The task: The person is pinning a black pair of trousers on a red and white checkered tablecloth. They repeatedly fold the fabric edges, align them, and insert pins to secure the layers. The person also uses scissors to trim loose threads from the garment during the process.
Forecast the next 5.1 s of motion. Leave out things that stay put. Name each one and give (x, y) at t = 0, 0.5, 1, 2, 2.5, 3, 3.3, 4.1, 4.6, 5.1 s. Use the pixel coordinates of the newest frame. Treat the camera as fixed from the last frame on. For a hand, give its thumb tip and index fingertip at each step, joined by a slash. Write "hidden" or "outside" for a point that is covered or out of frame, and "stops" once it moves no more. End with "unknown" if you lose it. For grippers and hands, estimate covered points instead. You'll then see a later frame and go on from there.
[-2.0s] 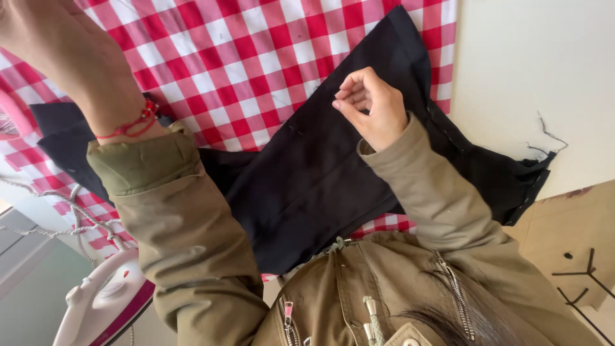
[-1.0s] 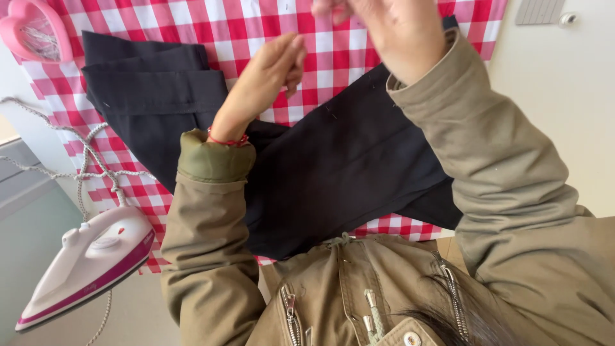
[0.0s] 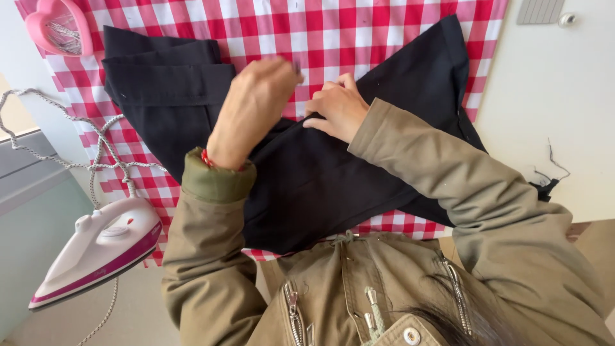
black trousers: (322, 173) (323, 178) (313, 164) (337, 209) (337, 209) (337, 209) (328, 190) (326, 161) (333, 141) (349, 119)
left hand: (297, 81)/(288, 87) (305, 114)/(309, 123) (356, 206)/(358, 207) (346, 229)/(348, 217) (315, 215)/(320, 193) (285, 145)/(273, 124) (292, 120)/(277, 107) (320, 104)/(309, 91) (379, 76)/(378, 63) (384, 57)/(385, 40)
right hand: (308, 129)/(310, 119) (305, 119)/(311, 122) (303, 120)/(304, 110) (455, 195)/(452, 196) outside (597, 113)/outside (408, 48)/(435, 17) (435, 49)/(447, 33) (433, 47)/(442, 36) (432, 39)/(440, 27)

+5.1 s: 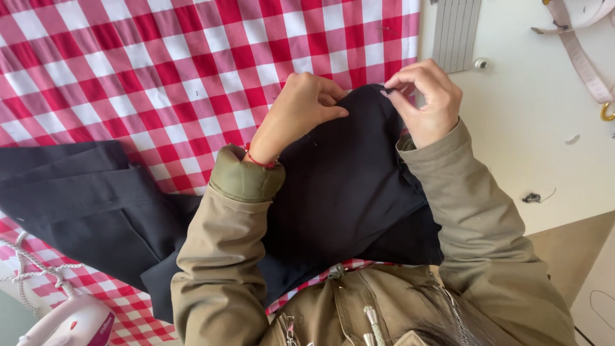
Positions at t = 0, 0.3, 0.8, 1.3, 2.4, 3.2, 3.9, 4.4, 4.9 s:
black trousers: (317, 202) (311, 180) (312, 178) (324, 180) (348, 174) (354, 178) stops
left hand: (344, 110)/(343, 90) (344, 107)/(345, 89) (347, 108)/(350, 86) (364, 90)/(362, 76) (377, 78)/(380, 66) (377, 74)/(377, 68) (380, 76)/(381, 69) stops
right hand: (388, 89)/(394, 81) (390, 96)/(405, 94) (372, 92)/(382, 82) (374, 82)/(385, 73) (384, 89)/(389, 78) (384, 95)/(397, 86) (388, 77)/(397, 66) (388, 35)/(404, 36) (406, 40)/(412, 35)

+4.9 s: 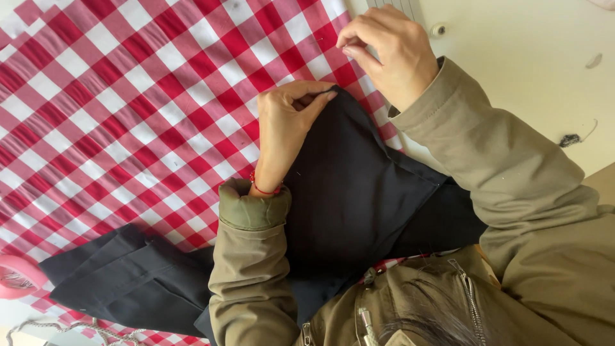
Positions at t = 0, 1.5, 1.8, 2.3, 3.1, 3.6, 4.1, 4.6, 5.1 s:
black trousers: (325, 226) (333, 219) (334, 219) (333, 216) (332, 215) (322, 212) (319, 208) (303, 213) (300, 195)
silver straight pin: hidden (318, 113) (320, 112) (323, 108) (328, 120) (337, 110) stops
left hand: (331, 94)/(330, 84) (315, 105)/(310, 96) (315, 103)/(312, 94) (317, 106)/(315, 93) (319, 107)/(321, 88) (321, 108)/(326, 92) (321, 105)/(325, 89) (309, 97)/(313, 82) (306, 93)/(311, 75)
right hand: (349, 47)/(350, 42) (333, 114)/(336, 112) (333, 113)/(337, 110) (331, 112)/(338, 106) (334, 110)/(349, 108) (326, 40)/(331, 26) (386, 21)/(400, 18) outside (588, 70)/(583, 68)

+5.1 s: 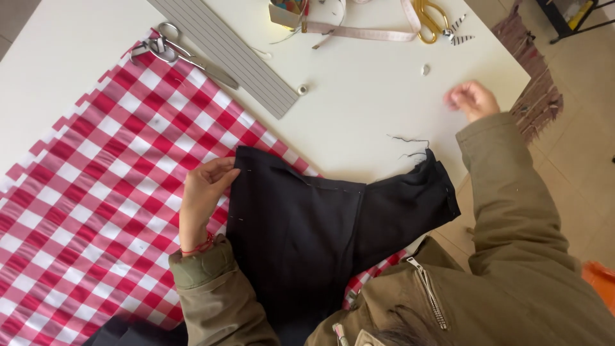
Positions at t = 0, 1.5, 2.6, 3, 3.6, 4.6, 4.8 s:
black trousers: (288, 264) (282, 282) stops
pink heart-shaped pin box: outside outside outside outside outside (465, 95) (447, 100)
left hand: (236, 172)/(238, 160) (416, 272)/(422, 256) (310, 297)/(306, 295) outside outside (438, 131)/(444, 117) (432, 166)/(436, 154)
right hand: (452, 97)/(449, 97) (405, 286)/(400, 280) (435, 286)/(426, 285) (429, 283)/(420, 278) (452, 231)/(451, 223) (430, 104)/(432, 100) (420, 108)/(414, 106)

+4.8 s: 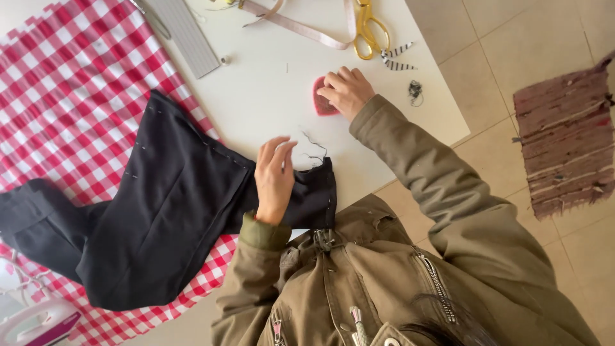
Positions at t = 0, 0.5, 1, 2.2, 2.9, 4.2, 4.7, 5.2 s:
black trousers: (159, 211) (159, 211) (159, 211) (159, 211) (223, 177) (198, 174) stops
pink heart-shaped pin box: (328, 96) (347, 60) stops
left hand: (291, 154)/(295, 144) (276, 191)/(277, 183) (268, 198)/(268, 190) (172, 188)/(171, 182) (174, 94)/(168, 86) (170, 59)/(171, 54) stops
right hand: (332, 100)/(324, 95) (337, 80)/(329, 83) (346, 75)/(337, 77) (181, 38)/(179, 39) (178, 35)/(175, 30) (177, 64)/(173, 56) (180, 68)/(176, 61) (182, 69)/(177, 62)

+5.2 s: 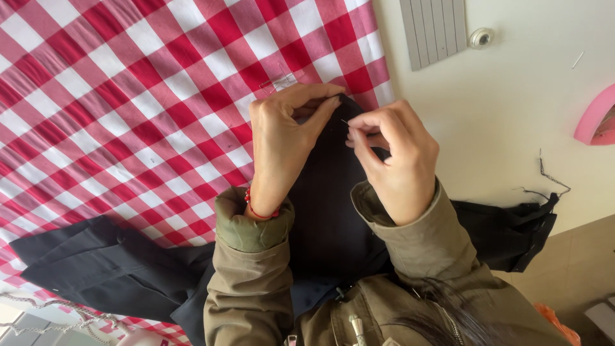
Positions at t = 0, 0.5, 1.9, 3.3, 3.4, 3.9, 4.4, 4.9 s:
black trousers: (327, 240) (327, 244) (331, 251) (320, 254) (320, 255) (318, 256) (319, 253) (326, 257)
silver straight pin: (344, 122) (348, 110) hidden hidden hidden hidden hidden hidden
left hand: (336, 100)/(337, 86) (337, 103)/(338, 91) (342, 107)/(344, 97) (343, 117)/(330, 93) (341, 114)/(328, 92) (330, 111)/(330, 93) (326, 113)/(330, 103) (316, 174)/(322, 166)
right hand: (355, 124)/(357, 119) (354, 114)/(358, 110) (354, 117)/(379, 121) (356, 102)/(357, 92) (353, 111)/(354, 94) (350, 117)/(362, 111) (374, 153)/(389, 147) (401, 173)/(405, 173)

